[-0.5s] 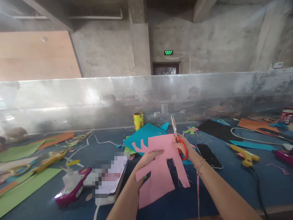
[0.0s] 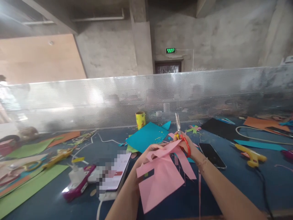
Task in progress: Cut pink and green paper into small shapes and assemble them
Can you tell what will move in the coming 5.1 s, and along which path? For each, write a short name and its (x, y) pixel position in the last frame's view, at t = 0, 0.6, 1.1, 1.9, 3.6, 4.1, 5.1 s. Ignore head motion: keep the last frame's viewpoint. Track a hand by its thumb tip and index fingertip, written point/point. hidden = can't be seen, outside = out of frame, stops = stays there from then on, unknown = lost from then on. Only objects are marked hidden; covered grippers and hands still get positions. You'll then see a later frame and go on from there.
pink paper sheet with cutouts: (163, 171) (165, 167) (162, 166) (175, 178) (169, 185) (166, 178) (166, 178)
red-handled scissors: (181, 135) (179, 137) (177, 139) (181, 139) (175, 143) (175, 142) (171, 146)
left hand: (162, 154)/(161, 146) (163, 154)/(164, 150) (162, 145)/(162, 144) (166, 147)/(167, 153) (173, 160)/(162, 161) (170, 161)/(167, 157) (170, 155)/(166, 159)
right hand: (175, 143)/(175, 136) (173, 145)/(175, 140) (170, 142)/(174, 140) (175, 144)/(174, 139) (171, 150)/(169, 144) (171, 149)/(170, 142) (168, 152)/(166, 145)

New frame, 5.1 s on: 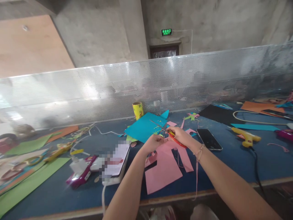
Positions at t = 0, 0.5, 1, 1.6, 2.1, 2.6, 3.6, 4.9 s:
pink paper sheet with cutouts: (166, 162) (163, 157) (163, 155) (175, 161) (190, 171) (173, 156) (170, 155) (168, 154)
red-handled scissors: (169, 133) (173, 131) (176, 128) (181, 124) (180, 133) (180, 127) (179, 128) (176, 125)
small rounded green paper piece: hidden hidden hidden hidden (161, 139) (160, 130) (160, 133) (165, 137)
left hand: (168, 142)/(165, 145) (167, 139)/(163, 144) (163, 137)/(162, 140) (164, 137)/(163, 142) (159, 143)/(159, 134) (156, 134)/(156, 133) (163, 135)/(159, 130) (164, 136)/(163, 137)

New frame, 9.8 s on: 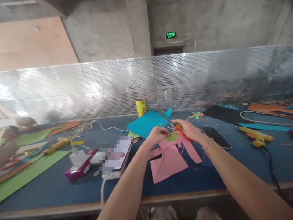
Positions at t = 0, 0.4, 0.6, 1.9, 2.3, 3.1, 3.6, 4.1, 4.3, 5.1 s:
pink paper sheet with cutouts: (171, 155) (174, 157) (173, 159) (167, 118) (155, 111) (164, 114) (164, 114) (164, 115) (163, 115) (140, 113)
red-handled scissors: (177, 126) (173, 130) (172, 131) (186, 113) (174, 126) (180, 120) (178, 120) (178, 120) (178, 121) (165, 135)
small rounded green paper piece: (172, 137) (171, 139) (171, 140) (160, 121) (155, 119) (165, 123) (166, 123) (166, 124) (166, 124) (143, 118)
left hand: (170, 136)/(170, 137) (170, 139)/(170, 139) (170, 139)/(169, 139) (161, 121)/(157, 126) (157, 119)/(154, 123) (169, 125)/(167, 125) (168, 123)/(166, 128) (167, 122)/(166, 128) (167, 123)/(166, 128) (141, 119)/(144, 121)
right hand: (175, 132)/(172, 127) (178, 133)/(170, 132) (178, 133)/(170, 132) (179, 118)/(182, 112) (167, 128)/(170, 125) (173, 124)/(178, 119) (173, 125)/(176, 120) (173, 125)/(176, 120) (173, 125)/(176, 120) (160, 139)/(162, 138)

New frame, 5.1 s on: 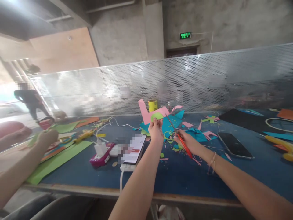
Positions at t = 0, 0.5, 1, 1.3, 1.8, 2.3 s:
left hand: (155, 118)/(158, 120) (155, 118)/(157, 119) (161, 118)/(163, 121) (160, 118)/(162, 121) (158, 119)/(162, 122) (160, 118)/(165, 121)

